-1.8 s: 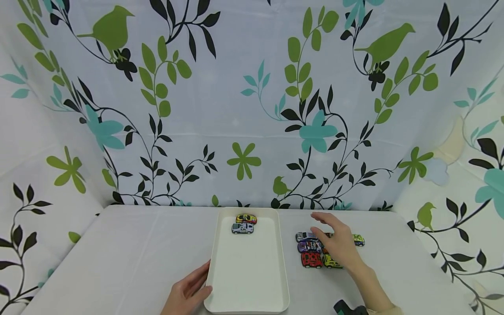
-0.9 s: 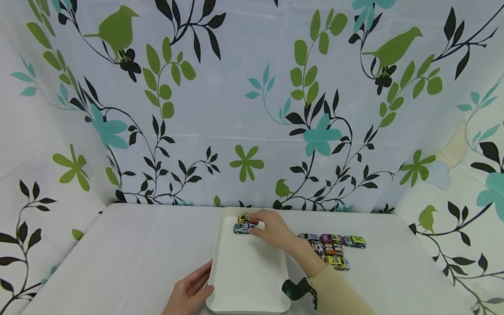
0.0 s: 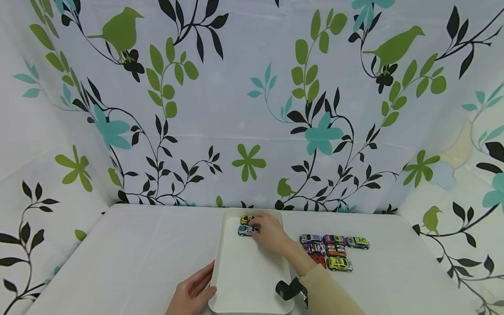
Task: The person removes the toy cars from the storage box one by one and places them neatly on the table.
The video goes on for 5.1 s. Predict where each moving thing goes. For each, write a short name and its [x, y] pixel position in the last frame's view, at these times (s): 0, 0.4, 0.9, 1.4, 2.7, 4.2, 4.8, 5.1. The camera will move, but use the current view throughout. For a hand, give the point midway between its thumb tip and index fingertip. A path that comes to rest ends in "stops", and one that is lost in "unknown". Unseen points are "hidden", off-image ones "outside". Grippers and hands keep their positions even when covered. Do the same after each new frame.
silver toy car: [249, 231] [249, 233] [252, 234] [263, 231] [289, 237] [324, 243] [351, 245] [358, 246]
right hand: [247, 229] [247, 231] [250, 233] [261, 230] [286, 236] [328, 242] [350, 244] [357, 246]

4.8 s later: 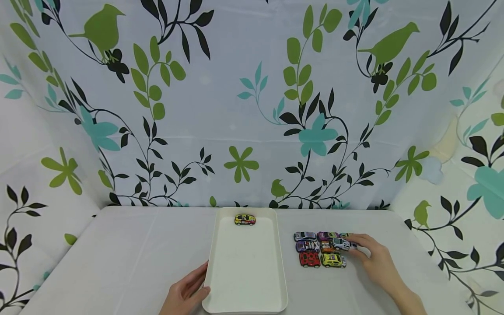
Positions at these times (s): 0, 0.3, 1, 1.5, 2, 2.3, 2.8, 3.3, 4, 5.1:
silver toy car: [343, 244] [351, 245] [352, 250] stops
right hand: [343, 243] [350, 244] [352, 249] [353, 249] [352, 244] [344, 240] [322, 232] [289, 227] [253, 217] [245, 220]

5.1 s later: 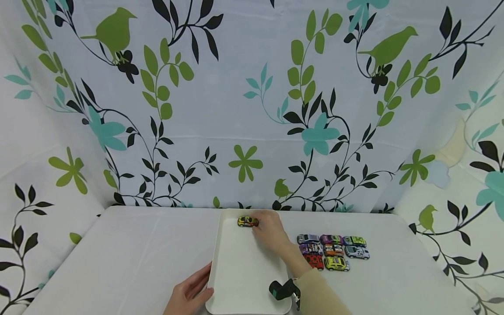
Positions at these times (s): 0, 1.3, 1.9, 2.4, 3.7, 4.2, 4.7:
yellow and red toy car: [248, 221] [247, 223] [247, 223] [252, 222] [291, 238] [322, 246] hidden
right hand: [248, 221] [248, 225] [246, 224] [253, 223] [294, 237] [325, 245] unknown

